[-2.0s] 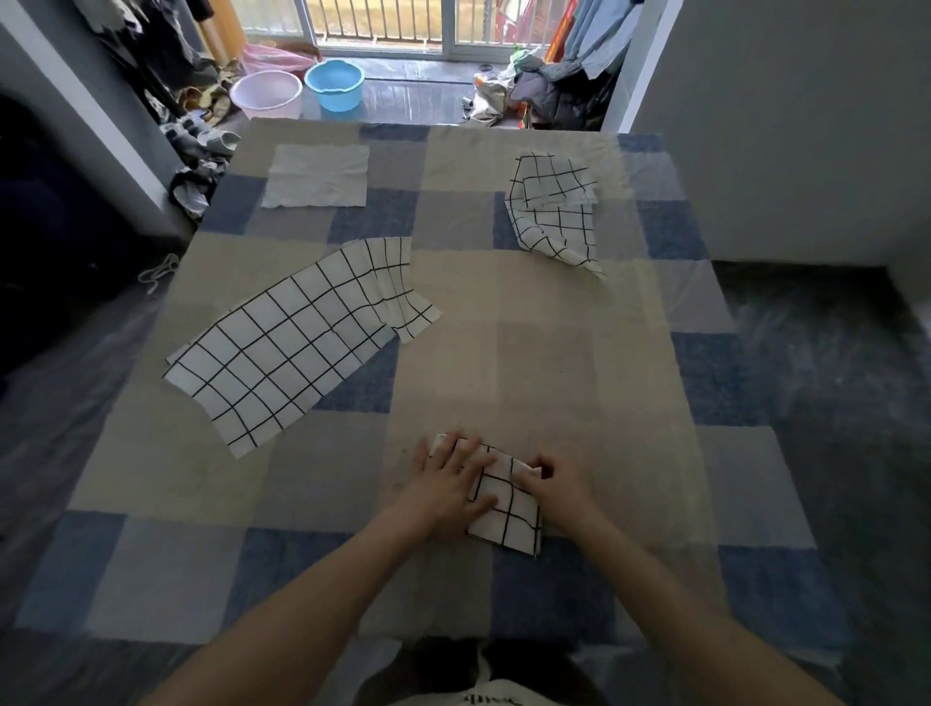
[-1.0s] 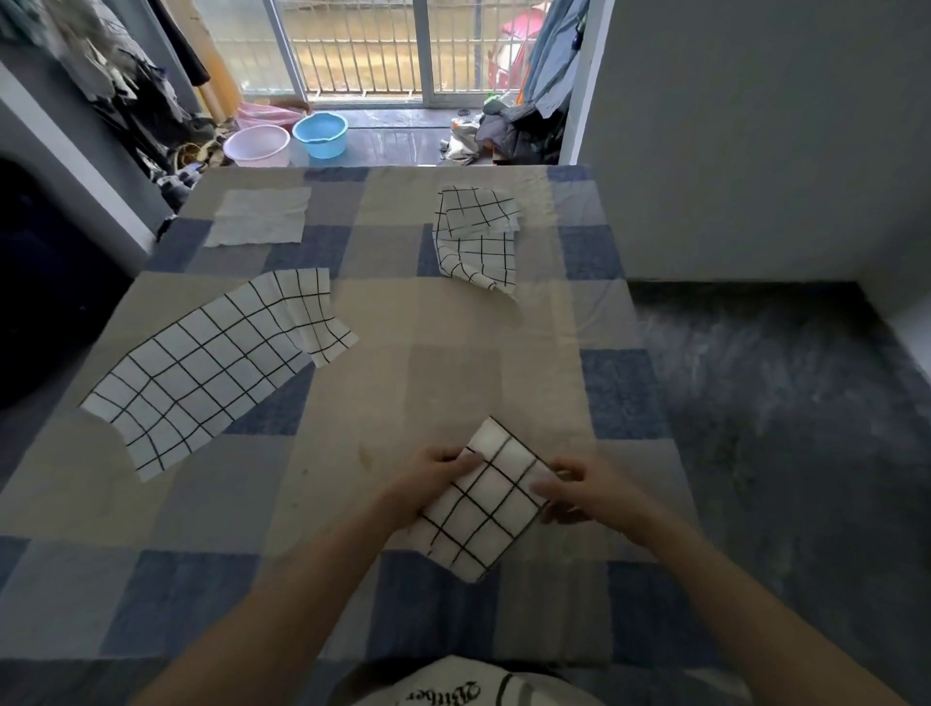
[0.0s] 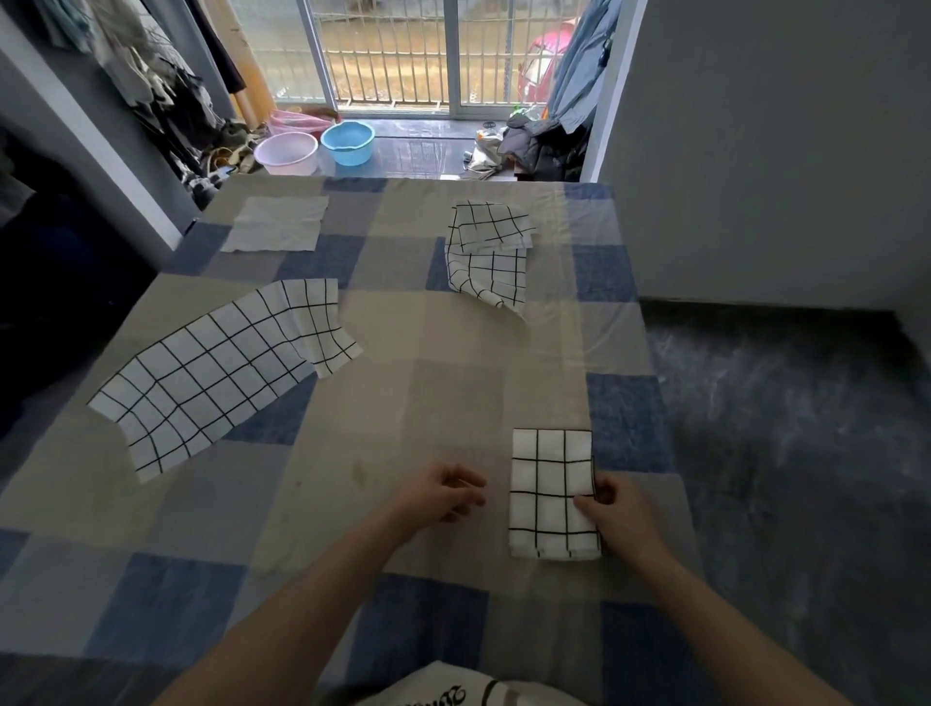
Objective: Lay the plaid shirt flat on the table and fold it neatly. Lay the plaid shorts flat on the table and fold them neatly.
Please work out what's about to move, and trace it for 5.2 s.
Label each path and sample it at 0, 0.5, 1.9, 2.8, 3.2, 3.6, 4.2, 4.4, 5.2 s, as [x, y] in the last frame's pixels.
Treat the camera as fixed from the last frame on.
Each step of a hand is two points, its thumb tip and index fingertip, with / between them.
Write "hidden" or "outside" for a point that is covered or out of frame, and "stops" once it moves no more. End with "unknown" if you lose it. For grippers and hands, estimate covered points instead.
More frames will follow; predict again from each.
white checked cloth: [553, 493] [558, 498] [504, 482] stops
white checked cloth: [223, 370] [223, 370] [223, 370] [221, 403] [231, 408] [229, 460] [215, 435] [209, 441] [227, 462]
left hand: [481, 494]/[483, 486] [514, 561]/[539, 523] [251, 510]/[267, 471] [160, 591]/[198, 556] [102, 461]/[121, 427] [169, 462]/[193, 424] [121, 449]/[126, 407] [135, 428]/[140, 391] [85, 475]/[46, 471]
right hand: [573, 500]/[575, 495] [584, 512]/[601, 484] [361, 484]/[362, 462] [209, 466]/[229, 422] [191, 493]/[226, 471] [192, 515]/[215, 512] [218, 472]/[258, 453] [182, 499]/[216, 516] [273, 367]/[286, 384]

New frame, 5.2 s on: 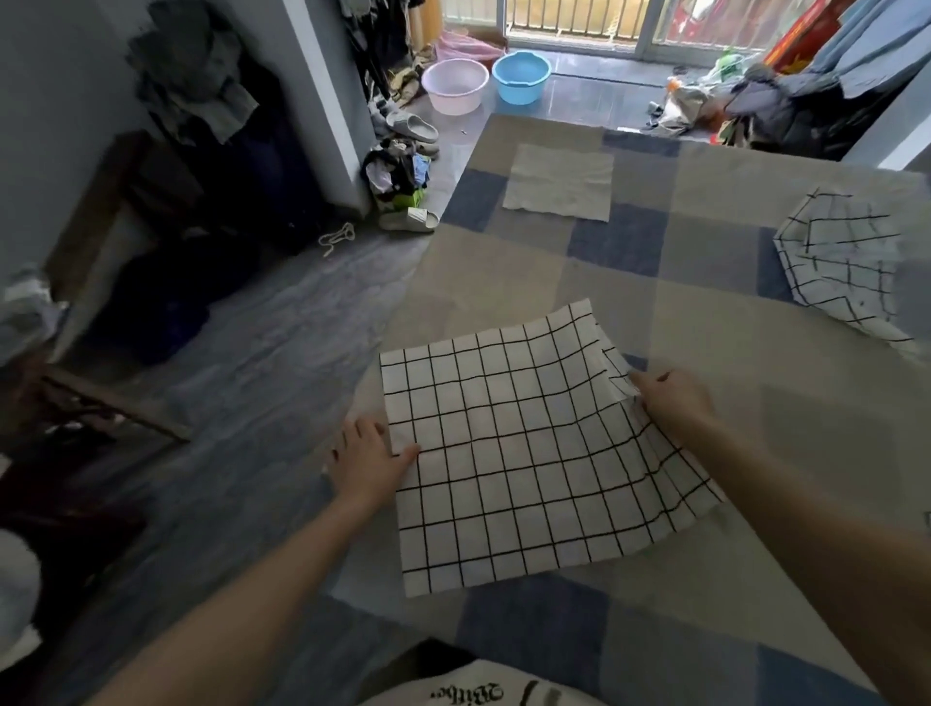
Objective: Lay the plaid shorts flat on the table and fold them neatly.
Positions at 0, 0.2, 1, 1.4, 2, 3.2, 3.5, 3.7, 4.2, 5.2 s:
white checked cloth: [524, 451] [526, 453] [492, 454] [457, 467] [514, 445] [596, 462] stops
left hand: [418, 445]/[377, 430] [419, 442]/[386, 431] [383, 409]/[379, 412] [323, 431]/[321, 446] [366, 396]/[367, 401] [487, 436]/[480, 426] [559, 467]/[568, 428] [559, 468]/[570, 425] [573, 503]/[572, 424] [475, 414]/[472, 375]
right hand: [632, 371]/[641, 394] [611, 401]/[634, 410] [630, 432]/[638, 449] [581, 444]/[637, 425] [674, 393]/[666, 409] [765, 529]/[758, 506] [654, 477]/[671, 441] [650, 482]/[673, 444] [722, 497]/[753, 470] [711, 508]/[732, 477]

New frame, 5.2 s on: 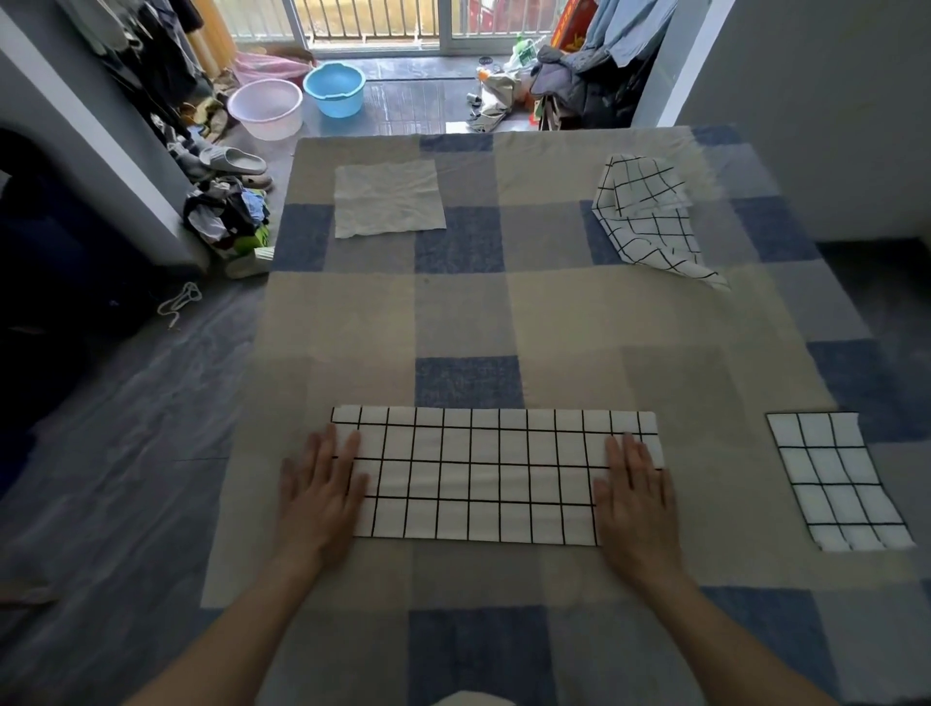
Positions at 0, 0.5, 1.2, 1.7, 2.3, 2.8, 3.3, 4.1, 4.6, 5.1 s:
white checked cloth: [495, 475] [499, 473] [502, 477] [504, 475] [508, 482] [505, 480] [499, 471] [586, 461] [636, 470] [639, 469]
left hand: [361, 474]/[348, 431] [515, 517]/[505, 464] [536, 548]/[502, 468] [543, 546]/[504, 468] [550, 555]/[502, 466] [544, 547]/[501, 466] [525, 505]/[516, 482] [545, 420]/[540, 412] [578, 450]/[567, 419] [565, 429]/[573, 421]
right hand: [607, 480]/[617, 442] [606, 481]/[616, 444] [653, 503]/[664, 459] [638, 545]/[624, 524] [660, 538]/[664, 530] [677, 569]/[678, 557] [674, 483]/[684, 482] [675, 402]/[670, 362] [719, 378]/[711, 366] [711, 425]/[717, 418]

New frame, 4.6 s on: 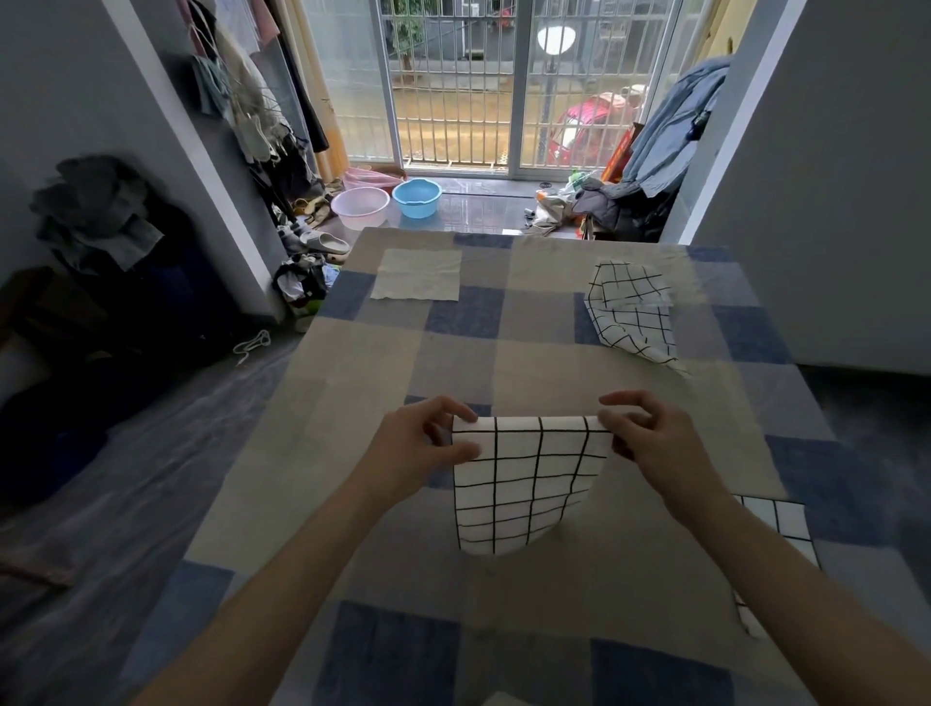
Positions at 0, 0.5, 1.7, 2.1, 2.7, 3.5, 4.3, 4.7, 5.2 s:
white checked cloth: [524, 477] [524, 475] [521, 505] [515, 505] [514, 503] [516, 505] [515, 506] [527, 421] [519, 509]
left hand: [478, 452]/[473, 425] [470, 432]/[474, 425] [468, 439]/[463, 434] [463, 444]/[469, 435] [488, 471]/[485, 431] [495, 471]/[484, 435] [504, 484]/[455, 421] [477, 414]/[478, 415] [518, 561]/[532, 535]
right hand: [600, 414]/[596, 405] [592, 453]/[592, 444] [556, 445]/[555, 420] [490, 485]/[498, 445] [494, 478]/[499, 441] [506, 461]/[515, 426] [520, 434]/[520, 436] [568, 392]/[570, 388] [611, 512]/[618, 517]

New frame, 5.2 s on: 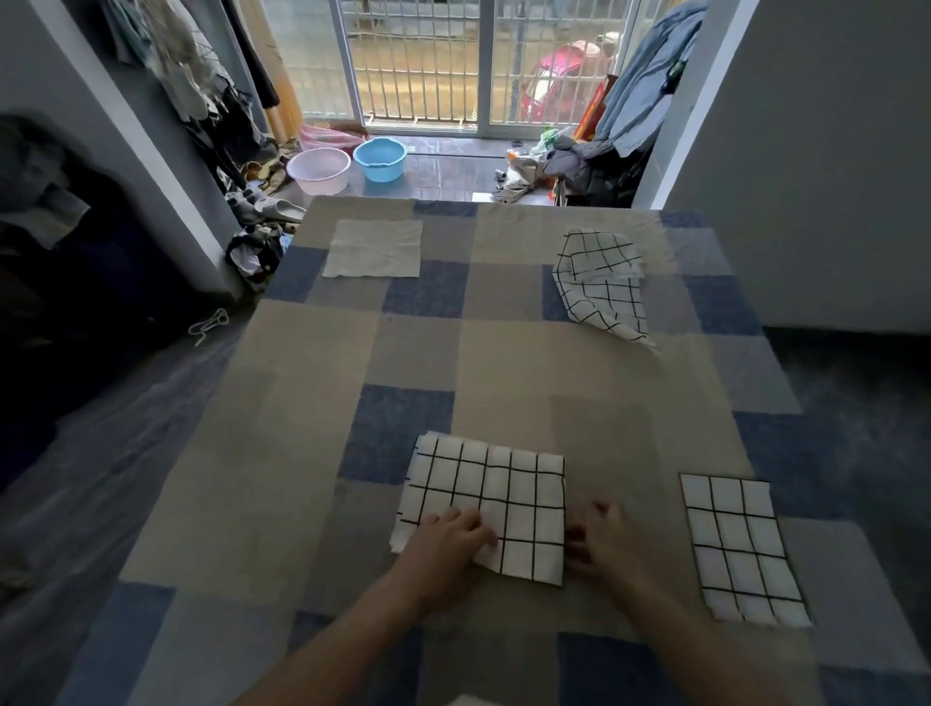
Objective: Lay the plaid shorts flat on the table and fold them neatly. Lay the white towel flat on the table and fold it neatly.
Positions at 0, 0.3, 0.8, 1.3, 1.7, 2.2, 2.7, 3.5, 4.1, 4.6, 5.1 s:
white checked cloth: [483, 505] [483, 505] [469, 498] [436, 487] [439, 493] [443, 495] [441, 495] [620, 531] [617, 529] [617, 513] [617, 513]
left hand: [482, 561]/[497, 531] [489, 540]/[497, 491] [463, 553]/[476, 518] [375, 551]/[378, 527] [421, 567]/[433, 554] [432, 556]/[432, 502] [439, 538]/[419, 488] [499, 576]/[494, 508] [496, 575]/[492, 512] [418, 552]/[420, 505] [166, 571]/[173, 529]
right hand: [578, 504]/[585, 507] [547, 532]/[561, 528] [511, 508]/[514, 522] [408, 486]/[412, 498] [468, 535]/[445, 492] [501, 477]/[519, 448] [454, 492]/[469, 487] [652, 528]/[664, 527] [646, 528]/[648, 505] [541, 510]/[545, 487] [252, 512]/[265, 473]

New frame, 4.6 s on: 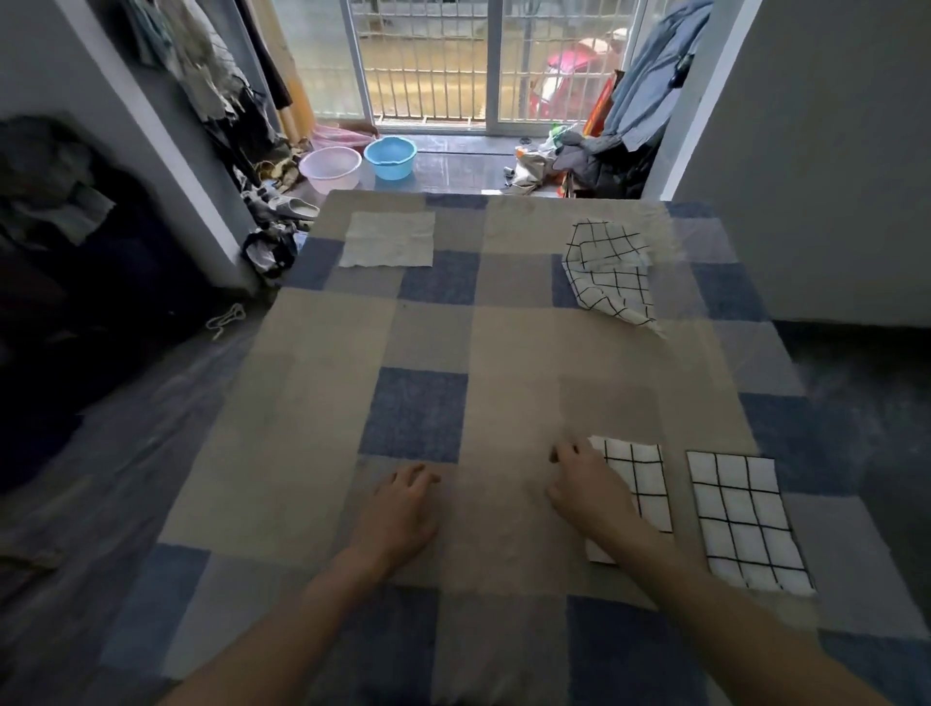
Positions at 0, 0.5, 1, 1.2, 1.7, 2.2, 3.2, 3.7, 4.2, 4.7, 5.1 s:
left hand: [435, 519]/[436, 477] [208, 522]/[212, 487] outside outside outside outside [218, 123]/[235, 120] [331, 192]/[344, 196] [370, 235]/[401, 219] [369, 234]/[407, 218] [379, 225]/[408, 229]
right hand: [551, 480]/[555, 460] [284, 473]/[294, 438] outside outside outside outside [252, 127]/[278, 124] [337, 190]/[358, 193] [370, 227]/[392, 230] [415, 219]/[435, 223] [425, 236]/[422, 235]

